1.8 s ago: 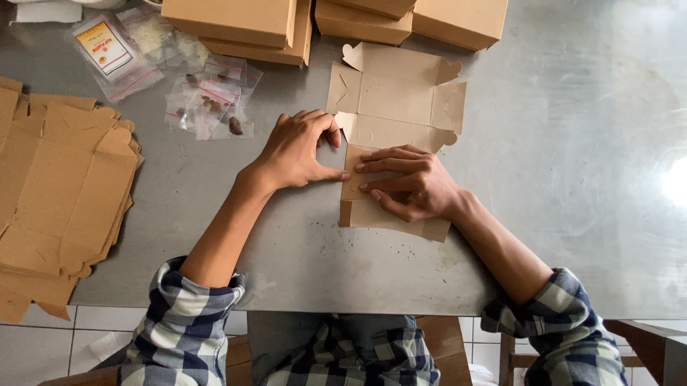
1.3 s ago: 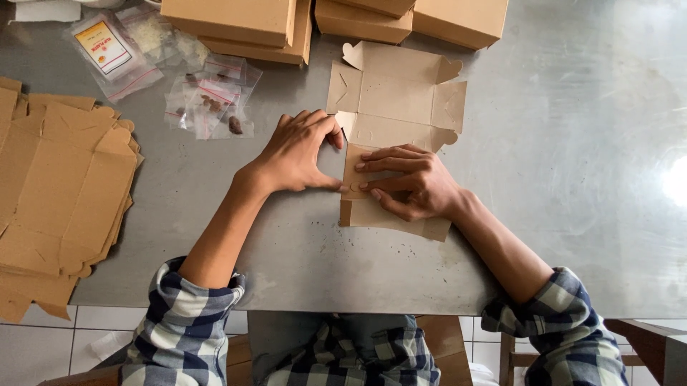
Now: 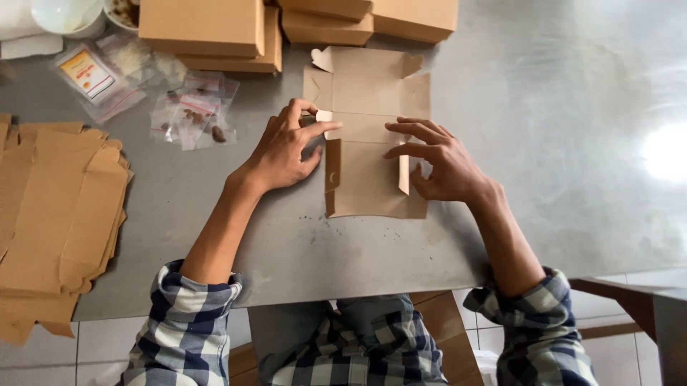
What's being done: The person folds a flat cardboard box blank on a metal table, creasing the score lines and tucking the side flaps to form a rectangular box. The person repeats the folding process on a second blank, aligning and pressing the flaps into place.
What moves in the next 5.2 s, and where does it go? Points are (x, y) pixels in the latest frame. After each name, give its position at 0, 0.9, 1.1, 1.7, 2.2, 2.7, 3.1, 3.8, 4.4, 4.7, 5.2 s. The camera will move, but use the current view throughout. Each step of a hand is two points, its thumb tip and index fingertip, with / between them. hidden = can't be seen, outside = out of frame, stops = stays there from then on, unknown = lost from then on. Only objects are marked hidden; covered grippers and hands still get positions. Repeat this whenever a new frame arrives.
flat die-cut cardboard box blank: (367, 133) (396, 146) (381, 163) (362, 188) (362, 203) stops
left hand: (318, 149)/(334, 129) (329, 152)/(345, 114) (329, 138)/(343, 105) (320, 157)/(317, 158) (315, 124)/(313, 103) (362, 171)/(357, 124) (370, 199)/(374, 136) (371, 196)/(386, 157) (371, 196)/(387, 167) stops
right hand: (420, 169)/(390, 159) (478, 159)/(475, 125) (463, 155)/(452, 132) (413, 154)/(410, 148) (408, 154)/(404, 145) (409, 152)/(407, 141) (410, 152)/(395, 144) (397, 184)/(388, 101) (394, 153)/(390, 102) (398, 139)/(392, 102) (394, 166)/(390, 101)

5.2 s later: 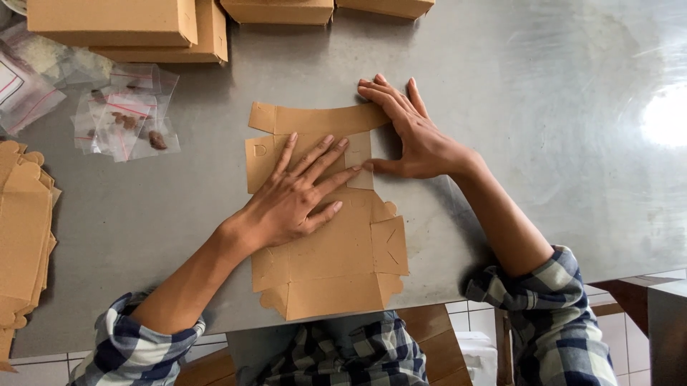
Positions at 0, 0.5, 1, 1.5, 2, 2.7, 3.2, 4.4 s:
right hand: (364, 171)/(359, 93) (365, 196)/(357, 91) (362, 163)/(360, 90) (366, 134)/(363, 88) (366, 157)/(361, 89) (367, 195)/(359, 90) (363, 168)/(361, 90) (365, 162)/(362, 87)

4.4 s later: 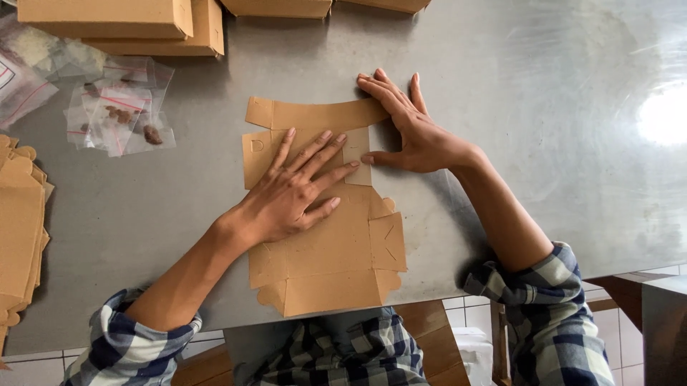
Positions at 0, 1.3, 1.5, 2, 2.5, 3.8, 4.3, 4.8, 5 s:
left hand: (340, 201)/(359, 161) (245, 134)/(239, 139) (241, 127)/(245, 132) (271, 151)/(279, 132) (275, 139)/(273, 115) (283, 170)/(270, 123) (273, 144)/(264, 118) (277, 159)/(267, 123) (283, 168)/(270, 127)
right hand: (363, 158)/(361, 82) (357, 129)/(327, 102) (329, 144)/(280, 124) (330, 147)/(291, 149) (313, 167)/(295, 175) stops

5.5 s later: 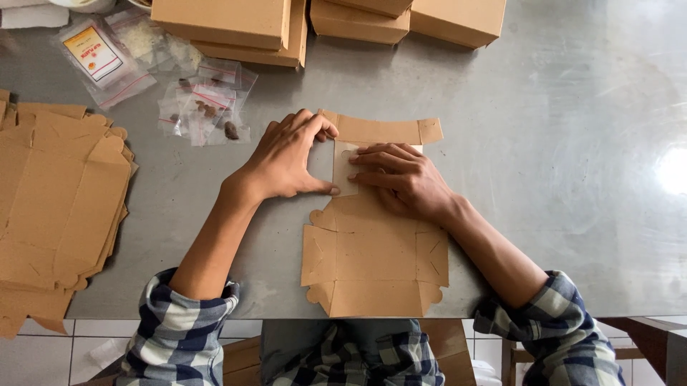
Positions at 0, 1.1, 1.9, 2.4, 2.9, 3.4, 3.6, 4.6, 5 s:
left hand: (336, 192)/(334, 138) (331, 154)/(329, 133) (337, 191)/(333, 138) (340, 187)/(332, 138) (336, 157)/(329, 132) (333, 160)/(328, 132) (337, 170)/(328, 134) (337, 184)/(330, 135) (338, 177)/(330, 135)

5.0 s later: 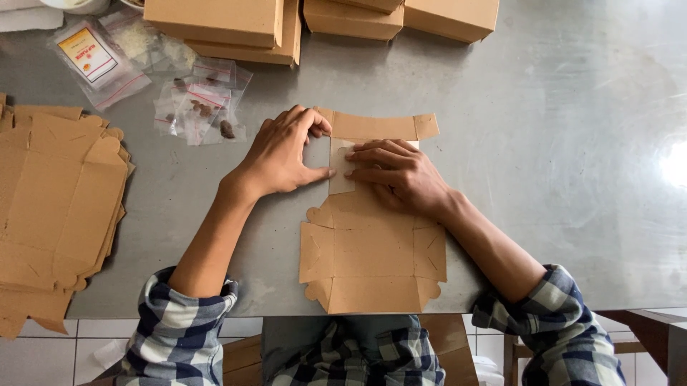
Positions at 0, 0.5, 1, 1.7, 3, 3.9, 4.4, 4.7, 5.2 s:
flat die-cut cardboard box blank: (372, 211) (372, 212) (373, 212) (373, 211) (376, 214) (378, 185) (436, 161) (403, 171) (386, 181)
left hand: (335, 174)/(326, 133) (326, 149)/(323, 129) (327, 160)/(326, 130) (333, 184)/(327, 134) (335, 167)/(326, 135) (337, 167)/(325, 140) (360, 168)/(360, 157) (328, 199)/(344, 203) (313, 211)/(340, 224)
right hand: (372, 170)/(351, 178) (372, 172)/(353, 178) (372, 172)/(352, 178) (371, 171)/(352, 177) (391, 169)/(366, 153) (454, 149)/(448, 133) (539, 154)/(538, 123) (511, 181)/(485, 184) (472, 215)/(447, 215)

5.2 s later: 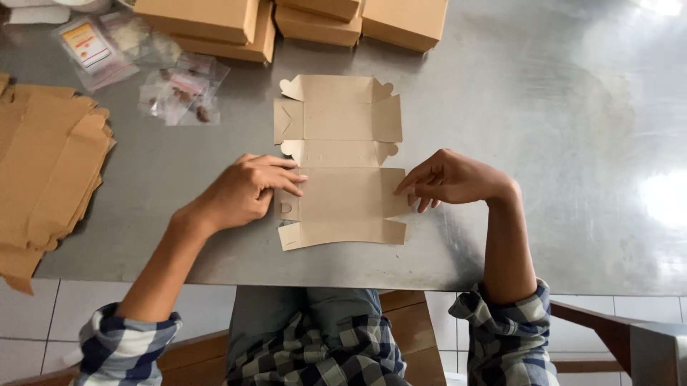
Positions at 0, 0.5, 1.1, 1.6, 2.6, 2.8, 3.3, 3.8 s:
left hand: (275, 186)/(299, 200) (374, 192)/(357, 136) (358, 207)/(367, 143) (358, 211)/(361, 154) (358, 210)/(360, 153) (357, 209)/(360, 153) (357, 209)/(358, 161) (357, 209)/(359, 162)
right hand: (416, 192)/(397, 195) (404, 159)/(394, 155) (384, 158)/(376, 156) (367, 162)/(358, 116) (365, 151)/(355, 116) (365, 148)/(356, 117) (370, 166)/(356, 118) (370, 165)/(355, 116)

